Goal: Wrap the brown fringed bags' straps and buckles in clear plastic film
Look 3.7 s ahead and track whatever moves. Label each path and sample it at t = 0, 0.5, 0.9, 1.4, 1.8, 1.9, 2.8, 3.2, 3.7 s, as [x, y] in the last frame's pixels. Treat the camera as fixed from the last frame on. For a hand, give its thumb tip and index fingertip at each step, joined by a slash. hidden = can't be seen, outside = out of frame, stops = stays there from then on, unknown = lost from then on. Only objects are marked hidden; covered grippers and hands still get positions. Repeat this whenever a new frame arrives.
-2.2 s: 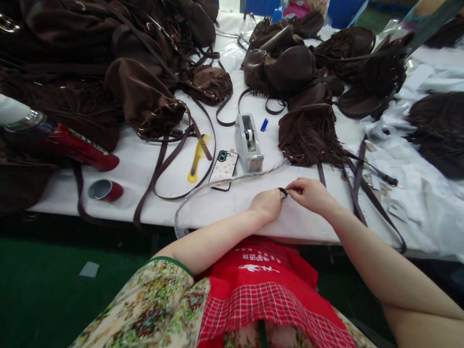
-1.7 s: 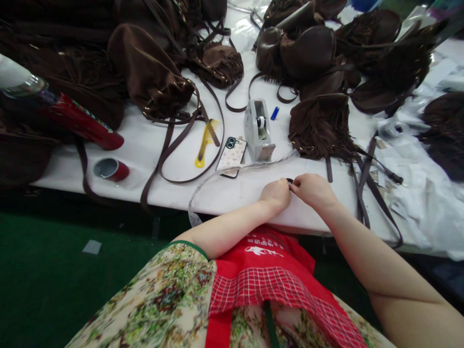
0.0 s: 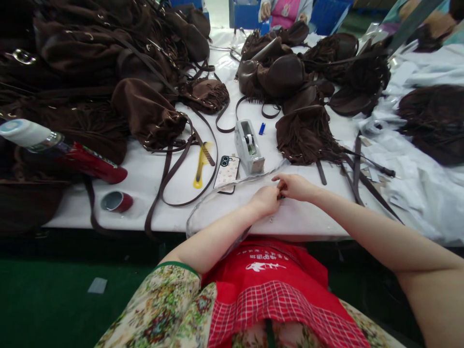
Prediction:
film-wrapped brown bag strap: [280, 192] [280, 198] [281, 198] [278, 204] [280, 201] [277, 206] [274, 206] [273, 213] [271, 208]
left hand: [280, 201]/[279, 201] [279, 205]/[279, 198] [281, 203]/[279, 203] [277, 212]/[275, 205] [275, 206]/[275, 205] [275, 210]/[274, 203] [264, 211]/[267, 207] [266, 216]/[268, 213] [268, 217]/[269, 215]
right hand: [284, 194]/[273, 183] [280, 196]/[280, 198] [280, 196]/[283, 193] [278, 201]/[276, 203] [279, 203]/[273, 197] [279, 204]/[272, 196] [276, 205]/[273, 203] [274, 207]/[266, 210] [274, 208]/[267, 203]

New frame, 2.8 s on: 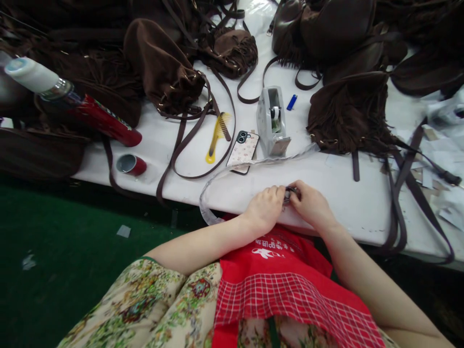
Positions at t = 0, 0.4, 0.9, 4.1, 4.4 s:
film-wrapped brown bag strap: [290, 195] [287, 202] [285, 197] [284, 202] [285, 201]
left hand: [278, 199]/[281, 195] [279, 204]/[281, 201] [281, 206]/[282, 204] [286, 215]/[283, 211] [284, 212]/[284, 210]
right hand: [292, 195]/[288, 191] [289, 196]/[280, 198] [289, 197]/[282, 191] unknown

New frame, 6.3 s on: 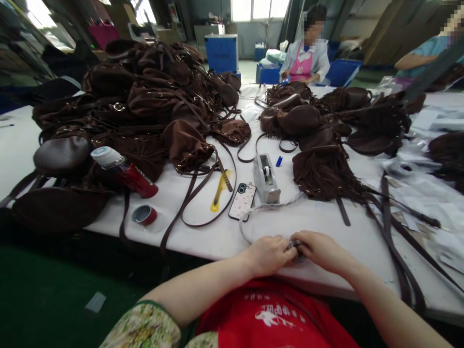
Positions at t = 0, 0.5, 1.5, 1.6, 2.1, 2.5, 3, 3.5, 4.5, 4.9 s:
film-wrapped brown bag strap: [297, 249] [299, 247] [297, 257] [301, 253] [302, 252] [307, 245] [311, 253] [317, 244] stops
left hand: [291, 262]/[291, 255] [303, 264]/[295, 256] [293, 268]/[290, 254] [300, 268]/[292, 257] [300, 268]/[294, 253] [310, 256]/[310, 257] [309, 270]/[303, 253] [321, 260]/[312, 250] [311, 250]/[314, 239] [312, 244]/[311, 245]
right hand: [301, 247]/[293, 246] [300, 248]/[294, 239] [298, 249]/[289, 246] [299, 247]/[293, 243] [303, 248]/[297, 241] [313, 246]/[308, 238] [313, 247]/[301, 246] [320, 243]/[313, 237] [320, 238]/[312, 232] [321, 239]/[311, 228]

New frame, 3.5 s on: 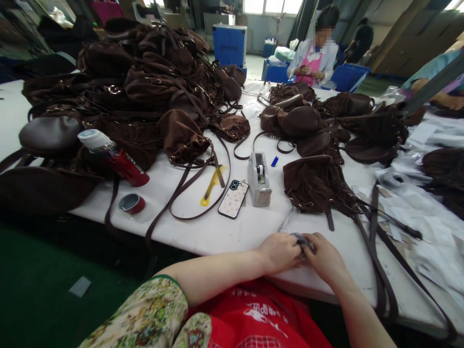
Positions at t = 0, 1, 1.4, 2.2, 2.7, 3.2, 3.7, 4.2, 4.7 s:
film-wrapped brown bag strap: [302, 246] [304, 244] [304, 247] [307, 239] [307, 207] [295, 202] [297, 206] [293, 206] [291, 215]
small tan cardboard strip: hidden hidden hidden hidden hidden [314, 221] [297, 218] [300, 222] hidden
left hand: [304, 261]/[297, 251] [296, 251]/[300, 241] [297, 246]/[296, 246] [297, 242]/[303, 245] [303, 216]/[301, 218] [293, 204]/[293, 209] [295, 213]/[294, 213] [293, 212]/[290, 216] [293, 223]/[293, 221]
right hand: [305, 245]/[300, 239] [306, 240]/[299, 234] [307, 241]/[298, 229] [402, 259]/[394, 258] [439, 275]/[428, 273] [315, 228]/[312, 231] [299, 212]/[296, 215] [298, 226]/[300, 214] [296, 220]/[295, 222]

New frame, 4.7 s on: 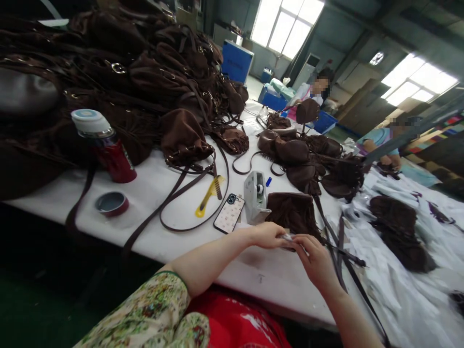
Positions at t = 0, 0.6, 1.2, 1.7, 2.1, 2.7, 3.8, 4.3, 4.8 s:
film-wrapped brown bag strap: [288, 239] [286, 252] [286, 262] [291, 262] [289, 258] [287, 257] hidden [292, 254] [292, 260]
left hand: [289, 246]/[288, 244] [293, 265]/[294, 242] [288, 270]/[283, 264] [290, 268]/[287, 266] [290, 266]/[292, 267] [286, 257]/[290, 260] unknown
right hand: [295, 245]/[292, 246] [291, 256]/[292, 257] [288, 262]/[287, 260] [292, 259]/[293, 263] [293, 262]/[290, 263] [295, 268]/[285, 258] [266, 214]/[266, 218] [296, 229]/[294, 236] [293, 254]/[292, 265]

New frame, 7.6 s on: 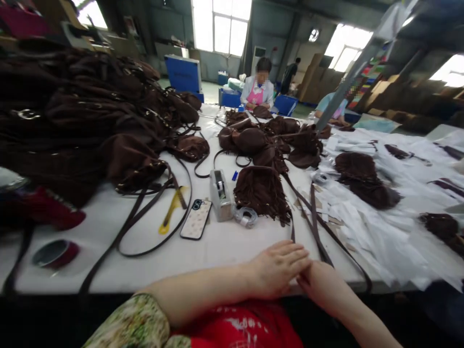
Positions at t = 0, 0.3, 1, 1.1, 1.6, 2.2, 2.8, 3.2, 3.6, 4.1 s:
brown fringed bag: [261, 191] [261, 191] [261, 191] [261, 191] [264, 202] [264, 212] [264, 210] stops
small sheet of clear plastic film: hidden [263, 304] [235, 299] [233, 282] [149, 316] [231, 298] [222, 289] [224, 284] [224, 286] [228, 285]
left hand: [292, 290]/[305, 269] [274, 306]/[272, 296] [251, 286]/[250, 287] [244, 281]/[244, 282] [156, 314]/[149, 318] [225, 312]/[224, 312] [216, 299]/[215, 301] [215, 302]/[212, 301] [218, 302]/[214, 300] [226, 297]/[225, 298]
right hand: [303, 274]/[298, 274] [277, 293]/[282, 306] [290, 251]/[299, 261] [290, 253]/[298, 260] [258, 252]/[257, 249] [233, 278]/[236, 273] [229, 281]/[233, 278] [240, 273]/[241, 271] [237, 274]/[239, 273] [250, 266]/[238, 268]

